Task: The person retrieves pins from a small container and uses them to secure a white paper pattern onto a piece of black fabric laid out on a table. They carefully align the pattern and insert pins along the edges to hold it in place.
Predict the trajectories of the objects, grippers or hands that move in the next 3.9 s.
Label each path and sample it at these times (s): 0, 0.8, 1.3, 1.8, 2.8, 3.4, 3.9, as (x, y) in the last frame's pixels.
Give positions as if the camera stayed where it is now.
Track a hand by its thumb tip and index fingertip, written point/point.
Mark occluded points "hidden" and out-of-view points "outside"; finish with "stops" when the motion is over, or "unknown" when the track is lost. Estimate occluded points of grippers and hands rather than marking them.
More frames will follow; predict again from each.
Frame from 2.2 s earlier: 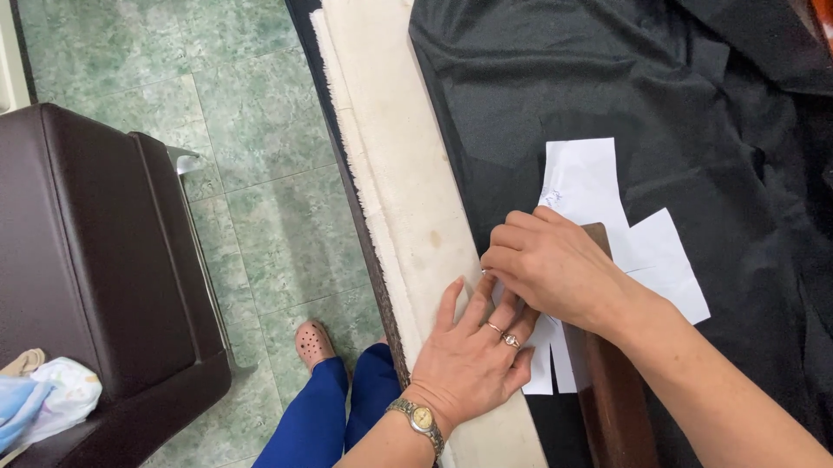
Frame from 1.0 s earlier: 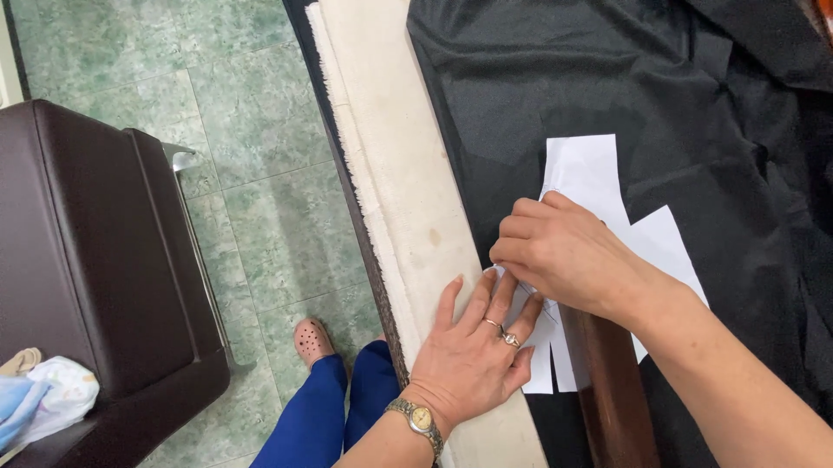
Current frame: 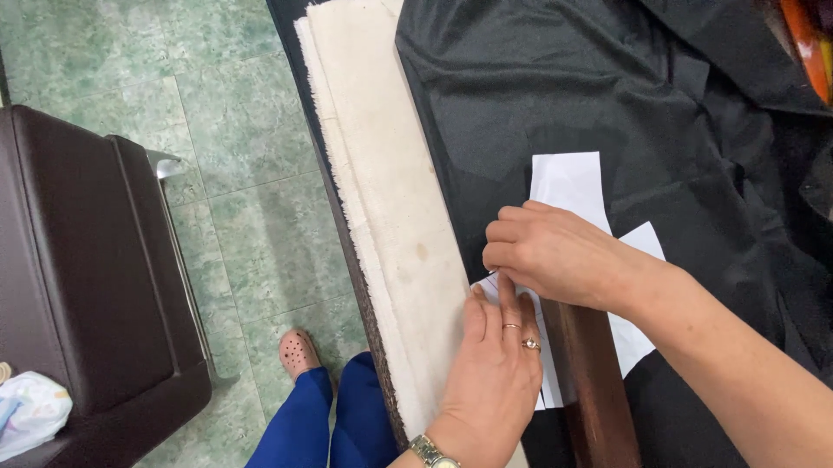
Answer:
small white tailor's chalk: hidden hidden hidden hidden hidden (580, 182) (651, 219)
left hand: (533, 363)/(527, 303) (529, 365)/(525, 311) (531, 351)/(526, 297) (530, 365)/(528, 318) (530, 352)/(531, 300) (521, 330)/(529, 289) (493, 270)/(497, 285)
right hand: (509, 265)/(523, 275) (509, 269)/(523, 281) (523, 250)/(531, 266) (514, 262)/(529, 273) (516, 253)/(534, 261) (583, 189)/(586, 184) (646, 229)/(652, 227)

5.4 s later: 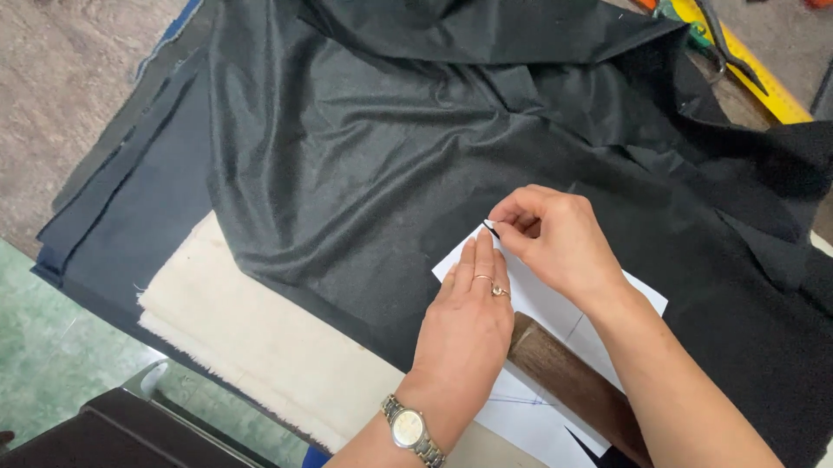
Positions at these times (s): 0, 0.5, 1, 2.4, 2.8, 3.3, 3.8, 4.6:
small white tailor's chalk: (489, 224) (485, 223) (489, 230) (535, 268) (502, 237) hidden hidden hidden
left hand: (489, 307)/(497, 252) (490, 304)/(495, 246) (479, 312)/(498, 258) (490, 313)/(514, 268) (502, 315)/(513, 266) (501, 330)/(510, 285) stops
right hand: (500, 226)/(492, 231) (496, 227)/(489, 231) (501, 237)/(493, 236) (549, 274)/(544, 279) (516, 245)/(511, 251) (440, 257)/(444, 269) (439, 261)/(455, 272) (468, 262)/(461, 263)

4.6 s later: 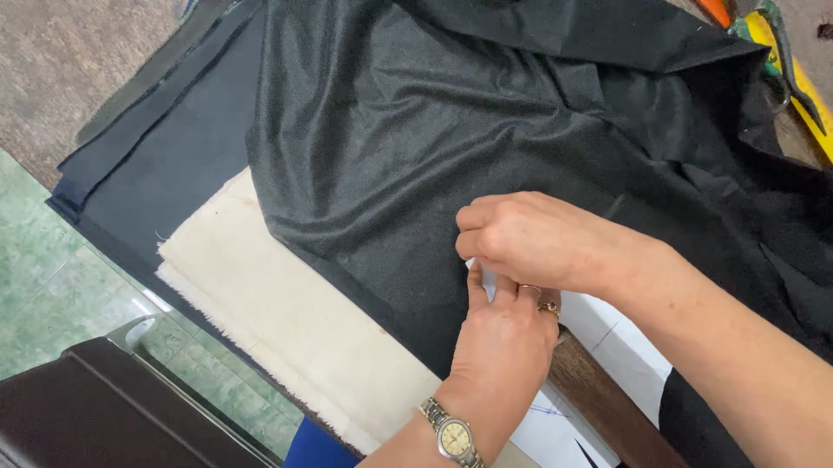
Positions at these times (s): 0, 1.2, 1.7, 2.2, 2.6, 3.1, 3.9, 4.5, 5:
small white tailor's chalk: hidden hidden hidden hidden hidden hidden hidden (710, 317) (614, 426)
left hand: (533, 336)/(547, 291) (535, 337)/(549, 283) (534, 337)/(548, 286) (547, 330)/(552, 274) (543, 330)/(551, 273) (542, 327)/(552, 272) (538, 323)/(553, 274) (520, 280)/(514, 286) (512, 272)/(553, 259)
right hand: (510, 260)/(506, 260) (522, 256)/(518, 255) (524, 258)/(511, 260) (525, 239)/(538, 245) (534, 250)/(535, 251) (537, 221)/(554, 231) (567, 207)/(564, 218) (708, 321)/(709, 308) (622, 428)/(611, 420)

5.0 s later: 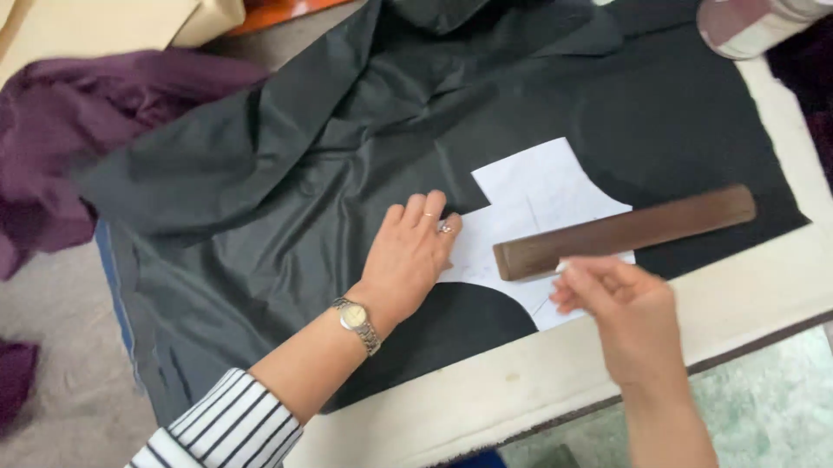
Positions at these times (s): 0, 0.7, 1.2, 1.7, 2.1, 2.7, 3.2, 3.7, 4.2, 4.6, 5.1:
small white tailor's chalk: (562, 266) (505, 306) (514, 294) (517, 286) (511, 289) (511, 287) (506, 284) (492, 275) (469, 272) (481, 275) (478, 276)
left hand: (442, 254)/(446, 224) (449, 265)/(461, 271) (450, 250)/(489, 260) (463, 257)/(493, 268) (469, 262)/(486, 267) (471, 257)/(486, 262) (470, 259)/(486, 263) (470, 255)/(488, 260) (470, 254)/(489, 260) (462, 255)/(487, 261) (448, 257)/(483, 258)
right hand: (564, 264)/(560, 264) (507, 316)/(501, 318) (514, 296)/(506, 304) (517, 292)/(504, 295) (509, 297)/(500, 296) (510, 292)/(504, 295) (507, 292)/(502, 293) (494, 282)/(488, 285) (475, 278)/(467, 282) (483, 280)/(475, 285) (481, 283)/(473, 285)

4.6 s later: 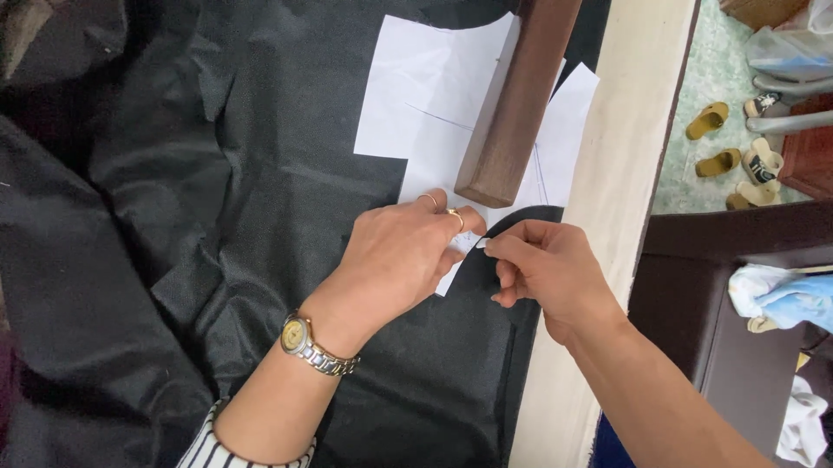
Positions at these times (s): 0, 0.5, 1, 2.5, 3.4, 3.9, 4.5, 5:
small white tailor's chalk: (483, 243) (481, 246) (460, 282) (450, 290) (558, 201) (374, 184) (390, 135) (392, 259)
left hand: (450, 250)/(474, 226) (444, 270)/(469, 229) (443, 272)/(470, 229) (425, 273)/(471, 234) (445, 259)/(475, 226) (472, 253)/(460, 230) (476, 246)/(434, 226) (483, 227)/(437, 230)
right hand: (492, 245)/(490, 257) (492, 249)/(488, 258) (469, 284)/(469, 296) (460, 294)/(475, 311) (563, 198)/(571, 211) (376, 170)/(369, 177) (399, 153)/(390, 139) (395, 254)/(390, 274)

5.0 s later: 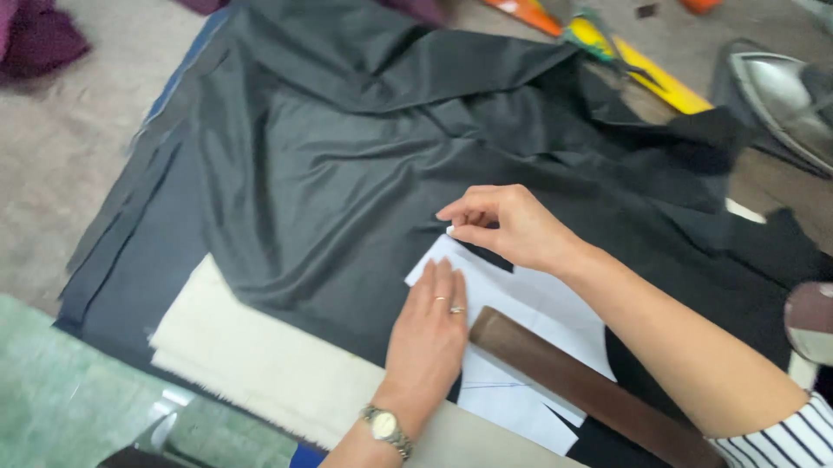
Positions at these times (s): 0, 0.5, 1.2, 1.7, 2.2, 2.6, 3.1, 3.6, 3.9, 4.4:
small white tailor's chalk: (450, 230) hidden hidden hidden hidden hidden hidden hidden (476, 174) hidden
left hand: (451, 310)/(456, 273) (458, 317)/(458, 293) (460, 316)/(460, 292) (460, 312)/(454, 278) (467, 316)/(463, 290) (468, 318)/(462, 280) (471, 311)/(463, 264) (470, 313)/(464, 262) (467, 318)/(466, 263) (473, 313)/(464, 261)
right hand: (454, 233)/(440, 227) (400, 274)/(401, 278) (414, 279)/(410, 283) (418, 253)/(420, 255) (408, 265)/(408, 269) (425, 262)/(424, 264) (422, 230)/(425, 235) (446, 218)/(447, 220) (477, 179)/(476, 181) (428, 240)/(433, 246)

